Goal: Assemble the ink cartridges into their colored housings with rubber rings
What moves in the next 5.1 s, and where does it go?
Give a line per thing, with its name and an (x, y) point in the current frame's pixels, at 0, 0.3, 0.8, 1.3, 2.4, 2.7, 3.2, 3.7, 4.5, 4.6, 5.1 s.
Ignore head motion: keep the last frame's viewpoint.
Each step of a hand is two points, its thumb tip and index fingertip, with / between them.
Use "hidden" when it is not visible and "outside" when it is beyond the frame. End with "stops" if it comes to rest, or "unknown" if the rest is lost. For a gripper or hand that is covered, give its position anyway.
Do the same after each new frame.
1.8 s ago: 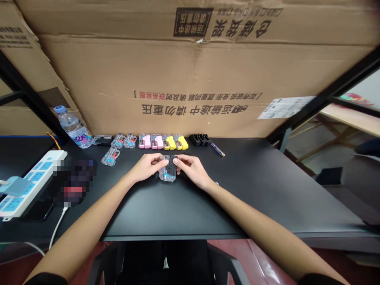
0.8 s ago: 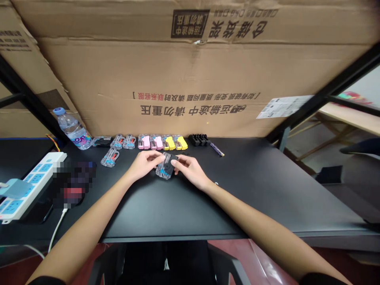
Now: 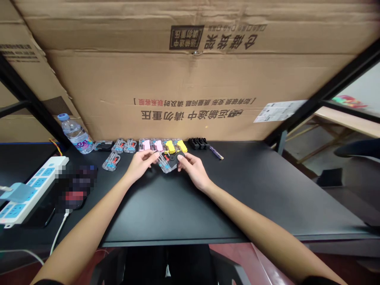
clear ink cartridge with black housing: (168, 162) (166, 168) (169, 167) (165, 176) (167, 159) (168, 155) (167, 156) (179, 145) (175, 143) stops
clear ink cartridge: (111, 162) (111, 162) (111, 162) (111, 162) (111, 162) (111, 162) (111, 162) (111, 162) (111, 162) (111, 162) (125, 160)
left hand: (161, 156)/(160, 161) (163, 156)/(161, 163) (163, 158)/(162, 163) (166, 160)/(164, 167) (164, 158)/(159, 156) (164, 159)/(153, 154) (168, 163)/(156, 158) (166, 162)/(158, 161) (158, 163)/(157, 165) (146, 156)/(144, 159) (147, 160)/(142, 164)
right hand: (176, 157)/(176, 163) (173, 161)/(174, 167) (175, 159)/(177, 167) (170, 166)/(171, 170) (175, 163)/(173, 159) (175, 159)/(178, 157) (171, 162)/(171, 163) (184, 147)/(184, 153) (181, 148)/(180, 154) (182, 148)/(181, 154) (187, 150)/(184, 153)

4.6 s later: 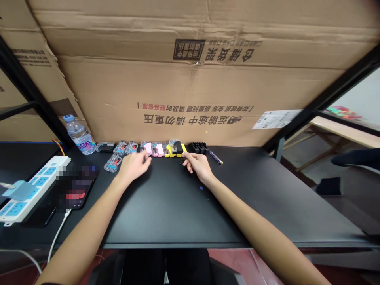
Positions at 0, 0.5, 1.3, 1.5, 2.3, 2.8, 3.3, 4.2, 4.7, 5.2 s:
clear ink cartridge: (113, 162) (127, 161) (150, 160) (150, 160) (145, 162) stops
black cartridge housing: hidden (192, 148) (197, 150) (198, 150) (172, 171) (174, 174) (175, 178) stops
left hand: (148, 158)/(145, 161) (149, 162)/(143, 166) (159, 170)/(153, 174) (160, 170)/(153, 175) (172, 179)/(167, 167) (172, 184)/(173, 168) (172, 181)/(172, 173) (172, 182)/(170, 176) stops
right hand: (183, 152)/(182, 158) (188, 153)/(184, 157) (196, 155)/(193, 149) (196, 152)/(194, 149) (183, 163)/(176, 159) (178, 169)/(171, 166) (177, 171)/(170, 168) (173, 173)/(171, 172) (172, 174)/(172, 175) (170, 173)/(170, 171)

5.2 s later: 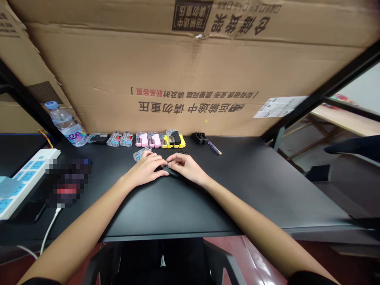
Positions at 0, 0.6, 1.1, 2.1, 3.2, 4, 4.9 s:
black cartridge housing: (172, 171) (172, 172) (172, 172) (166, 166) (164, 164) stops
small black rubber ring: hidden hidden hidden hidden (185, 156) (173, 164) (166, 164)
left hand: (169, 173)/(167, 168) (171, 174)/(168, 170) (170, 174)/(168, 170) (162, 160)/(159, 168) (167, 172)/(164, 158) (164, 169)/(165, 155) (166, 169)/(165, 153)
right hand: (167, 164)/(167, 162) (167, 164)/(171, 162) (168, 165)/(171, 164) (170, 161)/(169, 157) (189, 159)/(187, 160) (176, 167)/(174, 169) (167, 163)/(167, 163)

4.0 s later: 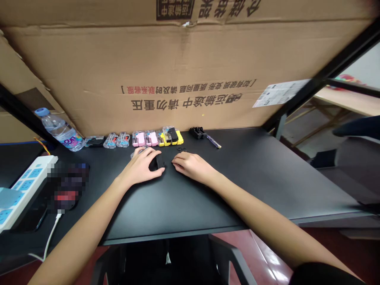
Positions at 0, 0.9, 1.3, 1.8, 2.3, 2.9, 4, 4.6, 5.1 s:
clear ink cartridge: (129, 158) (129, 158) (129, 158) (129, 158) (129, 158) (129, 158) (145, 161) (148, 163) (148, 162)
black cartridge housing: (159, 162) (160, 161) (161, 161) (163, 162) (163, 162) (163, 163) (168, 161) (172, 158) (171, 159)
small black rubber ring: (172, 162) (165, 162) (164, 162) hidden hidden hidden hidden hidden hidden
left hand: (163, 168)/(163, 154) (165, 168)/(163, 152) (165, 169)/(165, 152) (166, 171)/(166, 152) (167, 171)/(166, 153) (167, 171)/(166, 153) (145, 152)/(145, 147) (155, 160)/(148, 143) (155, 172)/(155, 146)
right hand: (175, 164)/(173, 167) (165, 161)/(165, 162) (164, 162)/(166, 161) (164, 163)/(166, 157) (163, 164)/(169, 161) (165, 162)/(167, 161) (171, 165)/(162, 156) (173, 157)/(168, 153) (172, 158)/(168, 154)

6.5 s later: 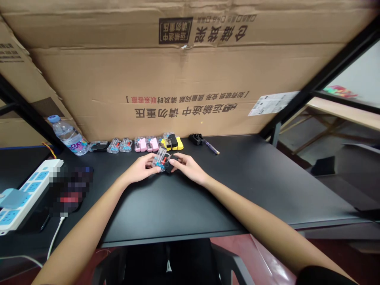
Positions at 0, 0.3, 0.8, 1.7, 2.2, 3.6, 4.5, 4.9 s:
clear ink cartridge: (161, 160) (161, 157) (160, 157) (159, 156) (154, 152) (160, 158) stops
black cartridge housing: (170, 165) (170, 161) stops
left hand: (162, 168)/(162, 160) (163, 164)/(160, 160) (165, 164)/(162, 159) (164, 164)/(163, 165) (161, 159)/(161, 158) (166, 167)/(165, 166) stops
right hand: (169, 160)/(166, 160) (170, 157)/(166, 157) (171, 156)/(168, 156) (168, 160)/(169, 159) (173, 155)/(171, 154) (167, 160)/(169, 157) stops

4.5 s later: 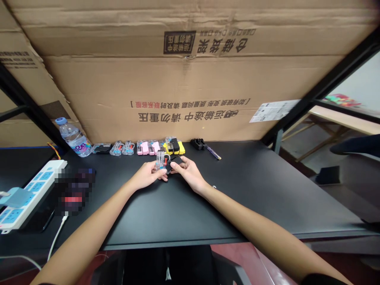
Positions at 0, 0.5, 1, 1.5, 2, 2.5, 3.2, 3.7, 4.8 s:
clear ink cartridge: (162, 162) (163, 163) (164, 167) (164, 172) (164, 166) (163, 163) (162, 154) (164, 160) (158, 151)
black cartridge housing: (174, 164) (174, 164) (172, 165) (170, 168) (171, 164) (170, 163) (170, 155) (170, 159) (163, 152)
left hand: (169, 171)/(166, 170) (169, 171)/(166, 171) (164, 163)/(163, 166) (165, 165)/(162, 168) (161, 161)/(160, 161) (161, 159)/(162, 160) (161, 164)/(154, 156) (164, 165)/(156, 163) (159, 158)/(155, 170)
right hand: (170, 163)/(172, 162) (169, 163)/(171, 162) (168, 164)/(167, 161) (168, 166)/(164, 162) (170, 164)/(170, 160) (170, 169)/(169, 162) (172, 161)/(172, 160) (170, 164)/(171, 167) (165, 152)/(165, 160)

